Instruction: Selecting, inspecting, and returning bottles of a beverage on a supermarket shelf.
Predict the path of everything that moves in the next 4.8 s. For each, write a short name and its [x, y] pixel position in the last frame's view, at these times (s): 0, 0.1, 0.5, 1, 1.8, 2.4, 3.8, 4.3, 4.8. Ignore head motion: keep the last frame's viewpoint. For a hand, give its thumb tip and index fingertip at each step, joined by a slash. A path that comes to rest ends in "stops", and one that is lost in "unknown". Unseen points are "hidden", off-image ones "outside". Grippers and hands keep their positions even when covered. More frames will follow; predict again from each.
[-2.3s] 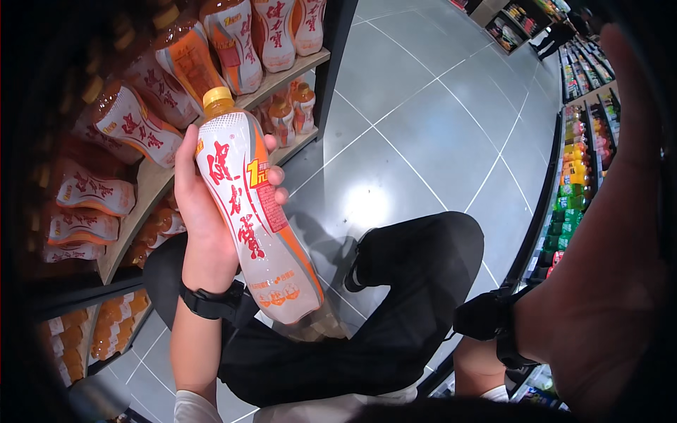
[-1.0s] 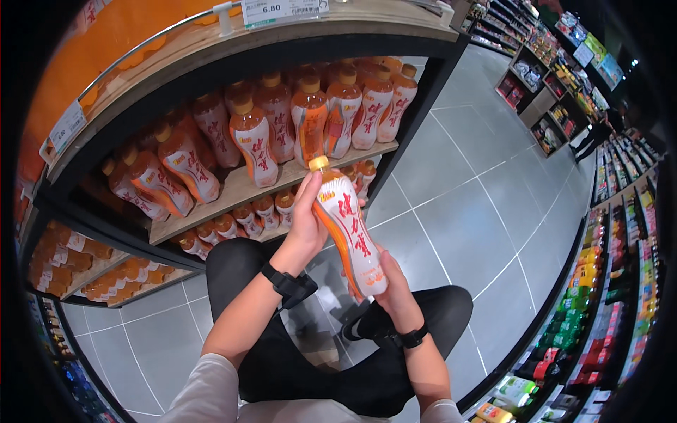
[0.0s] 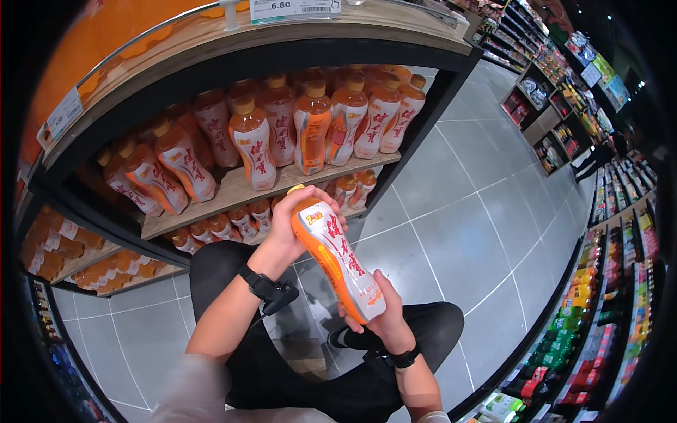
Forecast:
orange drink bottle with white label and yellow cap: [337, 257] [337, 256] [340, 255] [340, 256] [344, 257] [338, 258] [325, 246] [320, 249] [370, 274]
left hand: [309, 185]/[326, 201] [309, 185]/[325, 202] [313, 183]/[331, 201] [314, 183]/[331, 202] [317, 182]/[338, 200] [313, 180]/[330, 198] [289, 172]/[337, 184] [287, 178]/[327, 188] [397, 260]/[416, 241]
right hand: [381, 270]/[339, 277] [379, 271]/[337, 279] [383, 270]/[340, 277] [383, 271]/[339, 278] [388, 271]/[343, 277] [384, 271]/[338, 279] [367, 295]/[330, 271] [329, 299]/[325, 279] [382, 265]/[340, 263]

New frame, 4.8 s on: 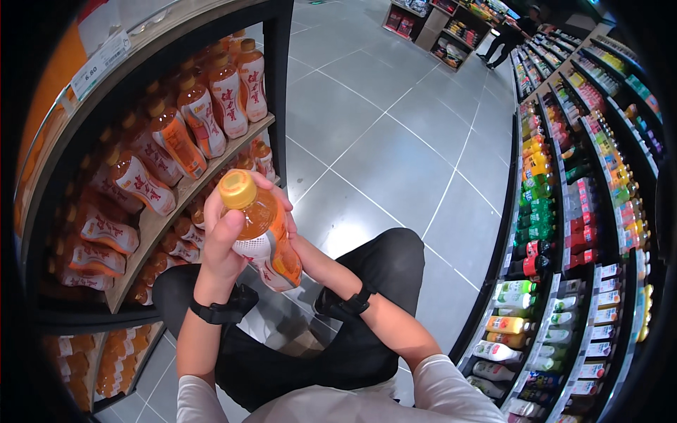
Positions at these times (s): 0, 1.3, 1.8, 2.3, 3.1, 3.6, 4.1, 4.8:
orange drink bottle with white label and yellow cap: [264, 235] [244, 263] [251, 268] [239, 251] [252, 227] [234, 222] [242, 218] [321, 236]
left hand: [231, 212]/[267, 185] [183, 222]/[238, 215] [201, 223]/[251, 222] [184, 197]/[229, 196] [231, 185]/[248, 181] [187, 181]/[229, 174] [200, 180]/[234, 172] [330, 250]/[333, 233]
right hand: [285, 221]/[256, 238] [253, 276]/[246, 283] [255, 282]/[248, 285] [258, 255]/[237, 279] [266, 249]/[261, 241] [272, 241]/[249, 240] [279, 231]/[261, 233] [358, 185]/[339, 173]

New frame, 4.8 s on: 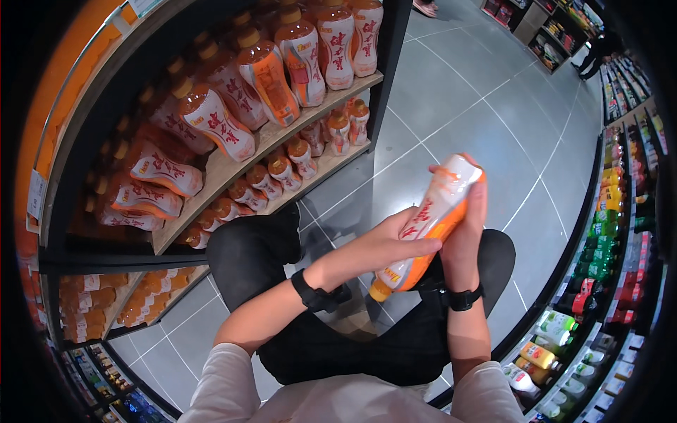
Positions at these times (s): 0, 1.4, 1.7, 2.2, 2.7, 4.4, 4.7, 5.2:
orange drink bottle with white label and yellow cap: [428, 225] [406, 231] [351, 172] [399, 196] [385, 203] [375, 181] [422, 221] [333, 176]
left hand: [438, 245]/[439, 224] [412, 205]/[430, 224] [299, 140]/[366, 141] [338, 144]/[390, 154] [392, 182]/[399, 178] [291, 135]/[335, 138] [406, 208]/[418, 210] [269, 135]/[333, 127]
right hand: [487, 180]/[460, 158] [452, 176]/[408, 174] [403, 186]/[362, 190] [465, 173]/[434, 178] [405, 194]/[413, 167] [451, 173]/[418, 173] [496, 184]/[461, 169] [383, 203]/[363, 198]

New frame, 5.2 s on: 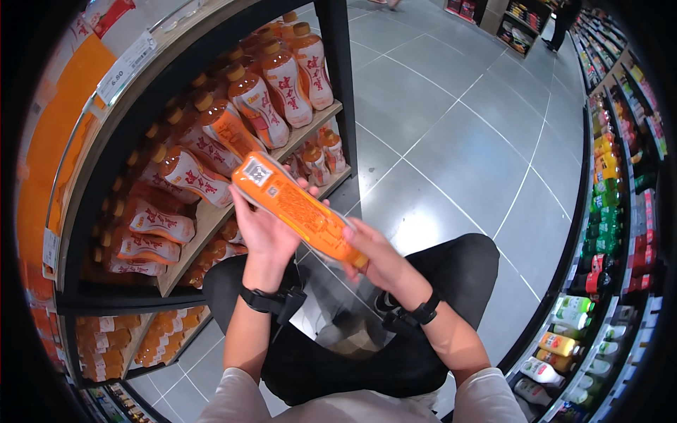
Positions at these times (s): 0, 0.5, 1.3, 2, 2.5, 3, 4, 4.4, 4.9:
orange drink bottle with white label and yellow cap: [298, 210] [378, 248] [385, 245] [384, 251] [385, 251] [388, 250] [395, 243] [396, 243] [403, 236]
left hand: [237, 183]/[290, 167] [361, 239]/[385, 247] [363, 222]/[390, 236] [359, 227]/[386, 242] [360, 228]/[386, 242] [368, 230]/[390, 247] [377, 246]/[385, 237] [377, 250]/[385, 237] [392, 242]/[387, 234]
right hand: [347, 228]/[333, 225] [438, 180]/[417, 190] [390, 187]/[371, 195] [398, 184]/[364, 203] [392, 185]/[365, 202] [400, 184]/[369, 201] [415, 189]/[369, 209] [421, 192]/[373, 209] [421, 197]/[390, 197]

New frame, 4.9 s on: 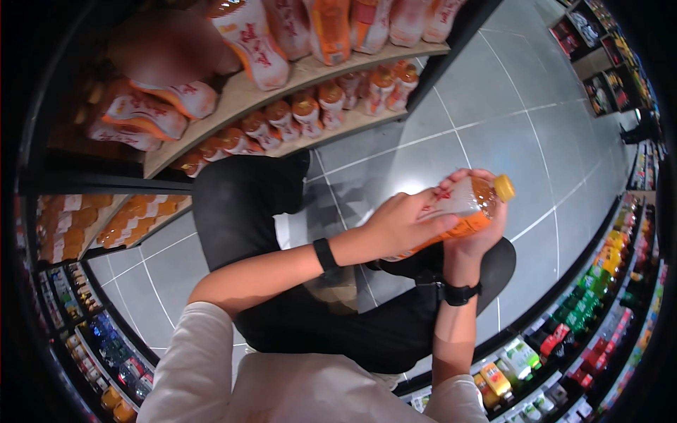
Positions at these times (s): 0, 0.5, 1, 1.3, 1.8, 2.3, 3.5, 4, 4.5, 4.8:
orange drink bottle with white label and yellow cap: [450, 215] [349, 143] [164, 115] [181, 68] [202, 56] [199, 62] [204, 59] stops
orange drink bottle with white label and yellow cap: hidden hidden hidden hidden hidden hidden [242, 147] [244, 161] [256, 317] [403, 223]
left hand: [455, 222]/[441, 206] [322, 151]/[353, 138] [170, 111]/[167, 93] [207, 73]/[174, 52] [224, 51]/[193, 34] [210, 73]/[197, 63] [230, 143]/[220, 137] [232, 155]/[219, 149] unknown
right hand: [502, 192]/[474, 173] [483, 137]/[477, 139] [455, 117]/[447, 117] [451, 119]/[443, 118] [467, 121]/[445, 124] [470, 122]/[440, 123] [473, 138]/[438, 142] [459, 127]/[418, 135] [407, 176]/[333, 179] [443, 199]/[353, 225]

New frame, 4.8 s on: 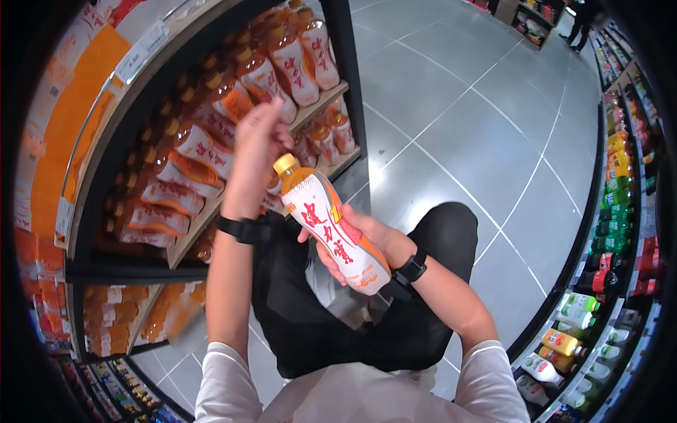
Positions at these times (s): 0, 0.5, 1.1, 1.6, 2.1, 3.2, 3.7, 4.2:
orange drink bottle with white label and yellow cap: [333, 227] [360, 196] [326, 166] [330, 179] [336, 188] [243, 242] [247, 242] [249, 239]
left hand: [277, 100]/[283, 114] [352, 170]/[361, 175] [332, 167]/[330, 160] [311, 156]/[349, 164] [294, 155]/[349, 169] [184, 223]/[209, 200] [188, 221]/[212, 201] [191, 217]/[217, 196]
right hand: [350, 199]/[304, 242] [383, 174]/[344, 190] [365, 162]/[341, 156] [386, 145]/[360, 148] [401, 170]/[335, 167] [292, 271]/[286, 244] stops

